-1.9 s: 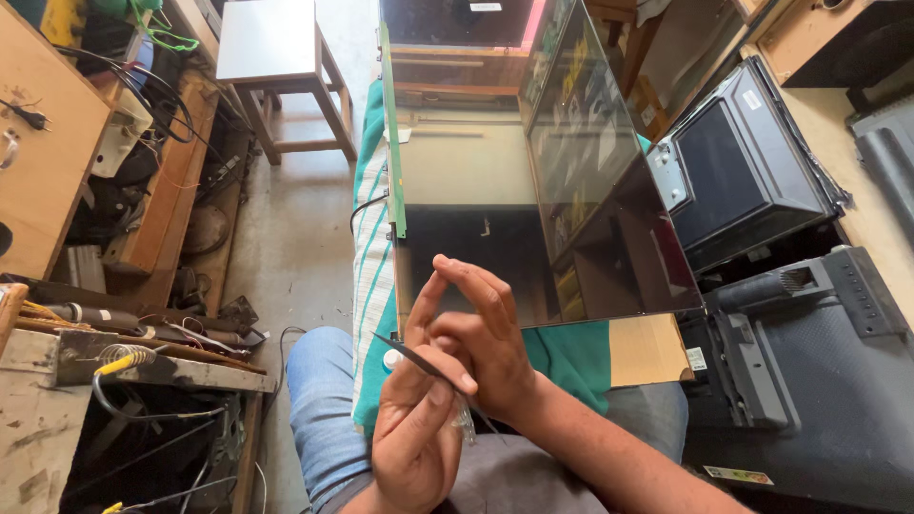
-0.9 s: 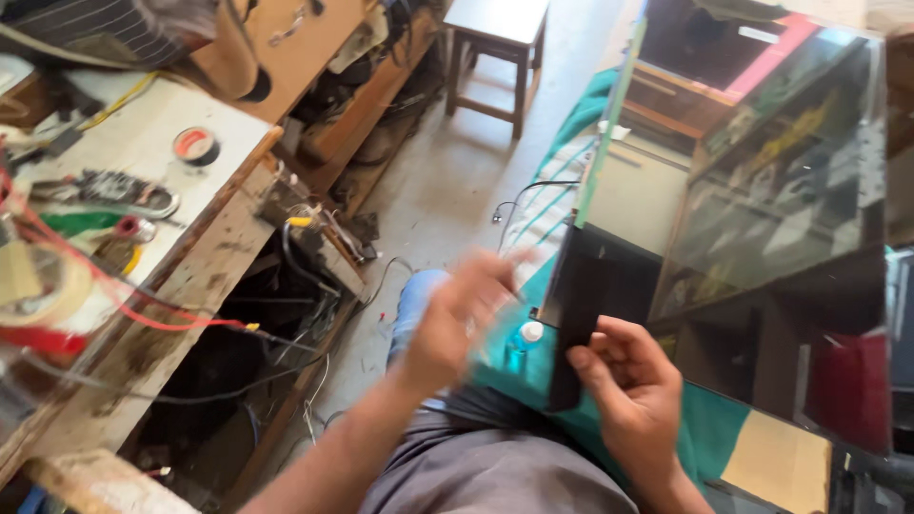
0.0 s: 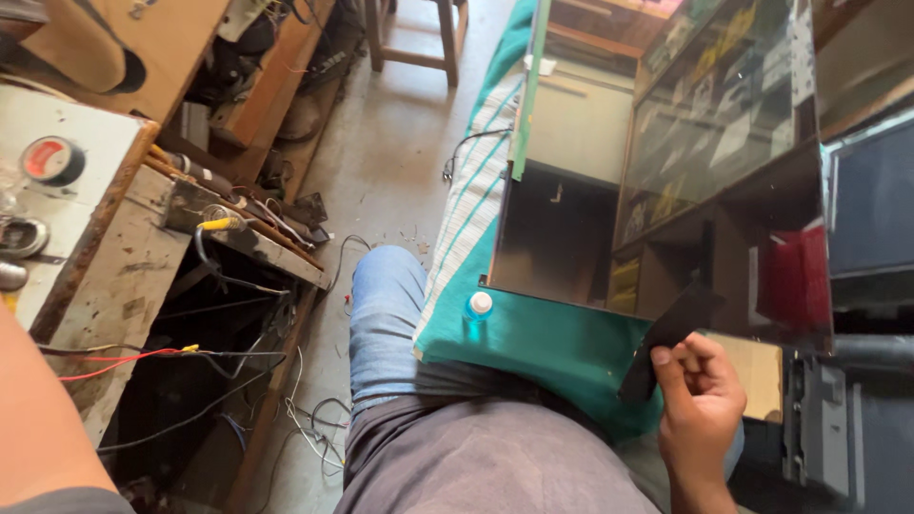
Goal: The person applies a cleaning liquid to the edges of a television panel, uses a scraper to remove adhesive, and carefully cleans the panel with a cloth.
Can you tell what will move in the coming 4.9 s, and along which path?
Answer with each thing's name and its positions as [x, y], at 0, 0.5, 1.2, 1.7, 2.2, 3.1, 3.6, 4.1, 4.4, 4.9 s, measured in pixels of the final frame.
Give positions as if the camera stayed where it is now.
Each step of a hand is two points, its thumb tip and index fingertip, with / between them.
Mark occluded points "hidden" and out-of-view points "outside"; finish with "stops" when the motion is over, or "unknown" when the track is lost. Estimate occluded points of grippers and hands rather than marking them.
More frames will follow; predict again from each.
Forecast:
thin black scraper card: [665, 343] [724, 351] [803, 361] [795, 366] [803, 371] [744, 484] [706, 459] stops
small blue spray bottle: [477, 316] [477, 316] [453, 321] [468, 316] [493, 319] [610, 347] [713, 376] [771, 389] [818, 407] [825, 405]
left hand: [167, 169]/[167, 137] [484, 338]/[438, 270] [473, 326]/[464, 270] [488, 317]/[486, 268] [510, 323]/[510, 276] [632, 354]/[627, 299] [733, 384]/[738, 331] [795, 393]/[796, 342] [848, 406]/[849, 357] [858, 406]/[852, 358]
right hand: [664, 353]/[675, 341] [736, 348]/[724, 346] [802, 373]/[792, 372] [801, 375]/[790, 378] [810, 379]/[800, 381] [751, 491]/[748, 490] [712, 474]/[707, 470] stops

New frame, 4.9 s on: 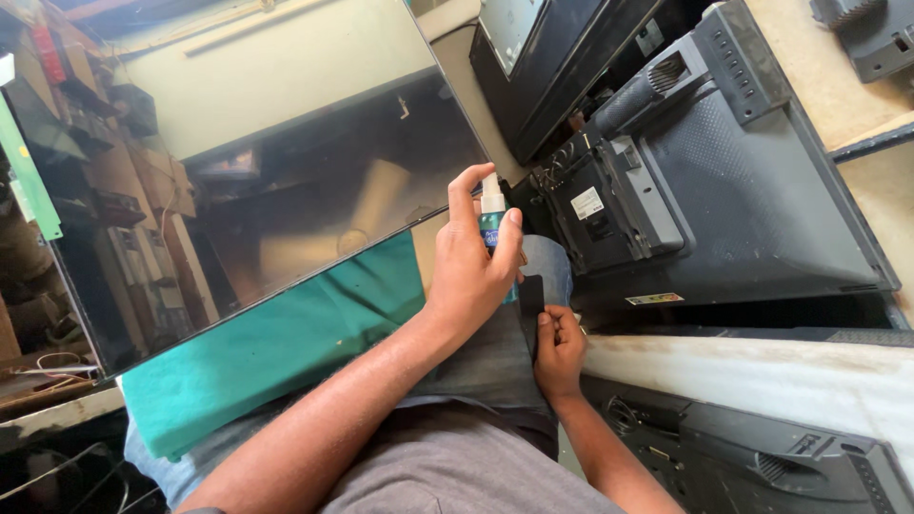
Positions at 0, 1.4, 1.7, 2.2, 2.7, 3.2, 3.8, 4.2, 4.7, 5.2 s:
thin black scraper card: [531, 308] [588, 288] [504, 259] [179, 470] [12, 430] [83, 347] [25, 403] [71, 502] [51, 369] [97, 341]
small blue spray bottle: [496, 233] [237, 351] [249, 361] [213, 360] stops
left hand: [516, 215]/[490, 170] [276, 353]/[233, 327] [286, 368]/[257, 331] outside [19, 432]/[28, 407] [79, 341]/[98, 339] [10, 404]/[45, 406] outside [41, 369]/[60, 367] [87, 337]/[108, 342]
right hand: [543, 315]/[539, 314] [589, 296]/[588, 293] [509, 273]/[513, 252] [265, 443]/[226, 433] [265, 362]/[254, 346] [385, 276]/[386, 269] [261, 382]/[271, 339] [118, 480]/[92, 482] [440, 264]/[443, 299] [399, 268]/[422, 281]

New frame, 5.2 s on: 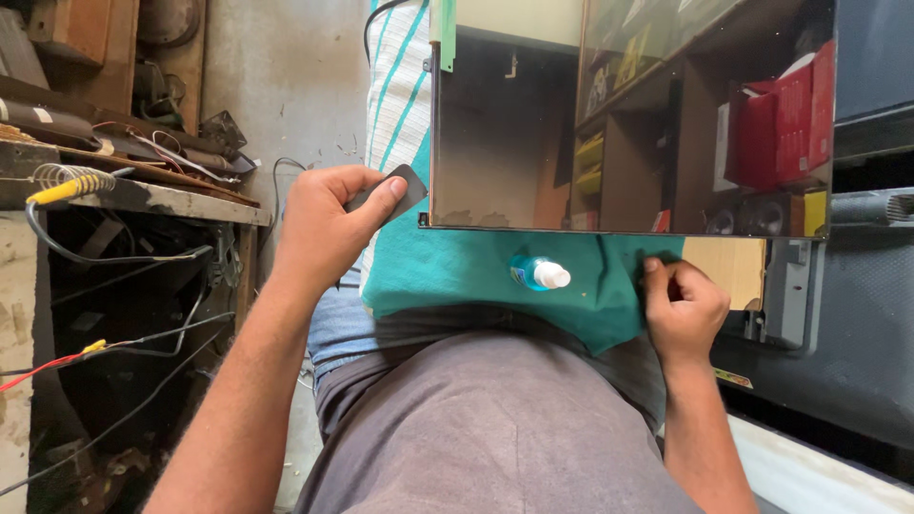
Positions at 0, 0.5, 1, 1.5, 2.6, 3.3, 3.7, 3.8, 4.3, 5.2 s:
thin black scraper card: [396, 191] [390, 181] [411, 189] hidden [348, 210] [349, 220] [353, 207] [352, 202] [365, 195] [351, 189]
small blue spray bottle: [537, 273] [537, 273] [537, 273] [537, 273] [537, 273] [537, 273] [537, 273] [537, 273] [545, 276] [462, 277]
left hand: [399, 184]/[395, 195] [396, 173]/[396, 184] [417, 173]/[410, 192] [427, 175]/[412, 182] [426, 178]/[387, 185] [412, 197]/[397, 199] [415, 196]/[386, 201] [416, 197]/[386, 201] [373, 172]/[368, 175] [373, 204]/[369, 211]
right hand: [650, 258]/[655, 278] [654, 254]/[661, 281] [653, 254]/[661, 281] [658, 251]/[663, 277] [596, 221]/[578, 207] [591, 223]/[569, 210] [588, 222]/[574, 208] [587, 223]/[574, 208] [584, 255]/[579, 231] [484, 301]/[461, 205]

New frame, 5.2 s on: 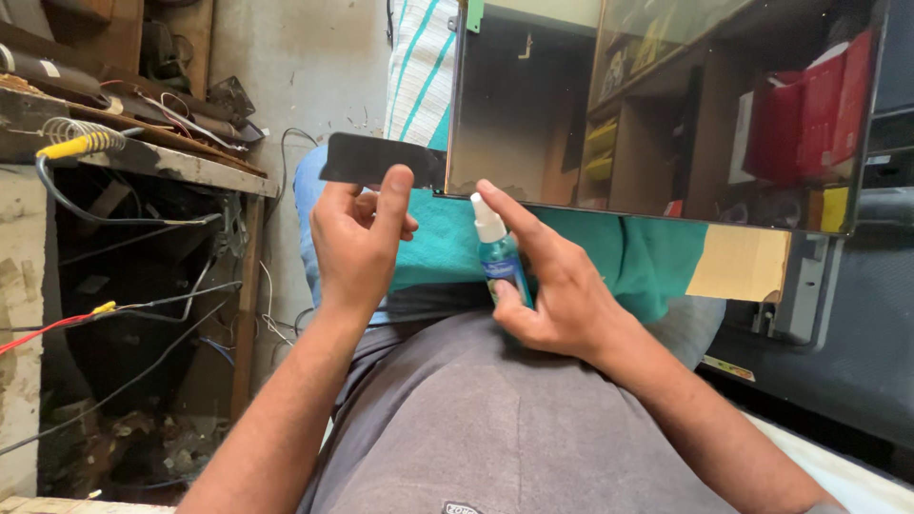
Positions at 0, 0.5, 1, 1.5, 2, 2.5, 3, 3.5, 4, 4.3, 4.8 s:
thin black scraper card: [381, 161] [394, 174] [402, 171] [404, 173] [408, 174] [406, 171] [416, 172] [434, 162] [425, 145] [448, 141] [450, 156]
small blue spray bottle: [500, 257] [493, 230] [503, 244] [487, 220] [492, 224] [497, 223] [576, 244] [566, 248] stops
left hand: [405, 177]/[397, 186] [405, 177]/[409, 193] [410, 174]/[411, 189] [412, 178]/[413, 197] [413, 182]/[413, 193] [417, 179]/[415, 193] [465, 159]/[464, 171] [469, 161]/[448, 174] [467, 150]/[458, 169] [469, 147]/[440, 171] [465, 163]/[439, 168]
right hand: [511, 286]/[497, 184] [480, 250]/[492, 150] [490, 242]/[497, 158] [471, 227]/[475, 160] [471, 231]/[478, 167] [475, 230]/[492, 154] [533, 246]/[581, 197] [526, 246]/[565, 192] [525, 248]/[549, 207] stops

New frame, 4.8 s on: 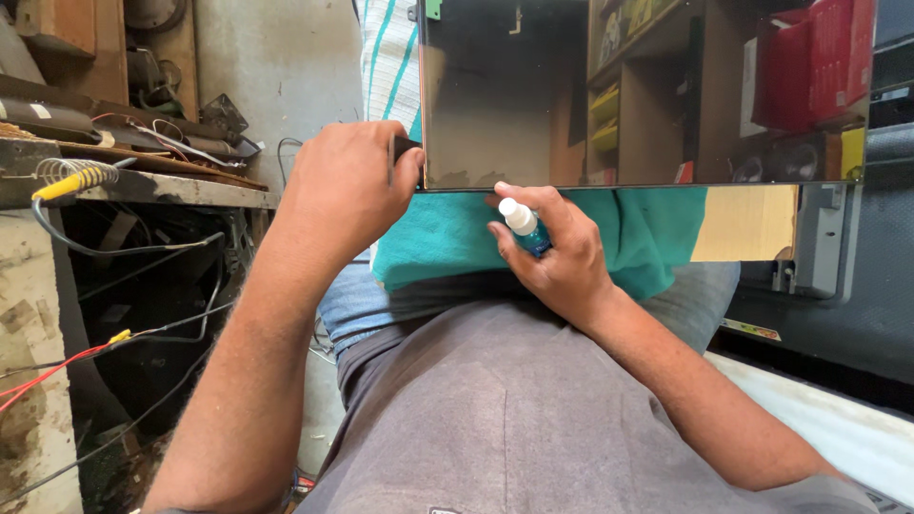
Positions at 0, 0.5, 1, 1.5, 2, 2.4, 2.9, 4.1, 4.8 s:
thin black scraper card: [403, 148] [375, 165] [371, 135] [362, 132] [391, 150] [370, 161] [363, 180] [359, 181] [362, 190]
small blue spray bottle: [526, 228] [527, 231] [530, 232] [531, 229] [530, 229] [532, 226] [529, 225] [505, 199] [460, 212]
left hand: [418, 154]/[394, 162] [418, 166]/[402, 181] [424, 134]/[420, 152] [413, 131]/[404, 150] [425, 154]/[399, 173] [422, 163]/[412, 189] [414, 173]/[411, 186] [405, 163]/[404, 190] [394, 168]/[406, 195]
right hand: [494, 227]/[504, 188] [496, 228]/[505, 189] [501, 228]/[507, 189] [502, 227]/[507, 188] [499, 228]/[507, 189] [501, 226]/[508, 188] [498, 228]/[502, 184] [496, 229]/[501, 143] [453, 230]/[437, 158]

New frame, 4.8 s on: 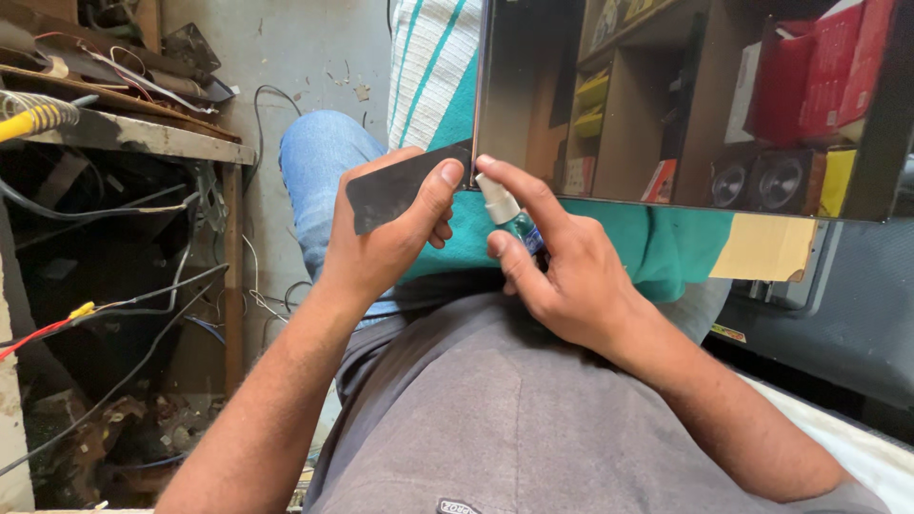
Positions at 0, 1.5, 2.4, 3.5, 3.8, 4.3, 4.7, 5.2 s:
thin black scraper card: [407, 186] [419, 177] [421, 176] [423, 177] [430, 178] [400, 170] stops
small blue spray bottle: [514, 223] [527, 223] [522, 225] [529, 222] [535, 222] [483, 317] outside hidden
left hand: [449, 166]/[452, 195] [392, 197]/[430, 232] [390, 203]/[430, 239] [393, 204]/[431, 244] [419, 222]/[434, 255] [500, 344]/[481, 262] outside [15, 102]/outside
right hand: [504, 241]/[496, 159] [510, 226]/[504, 158] [506, 229]/[496, 165] [507, 226]/[504, 162] [518, 232]/[524, 150] [472, 349]/[637, 159] [578, 271]/[567, 220] [590, 205]/[574, 163]

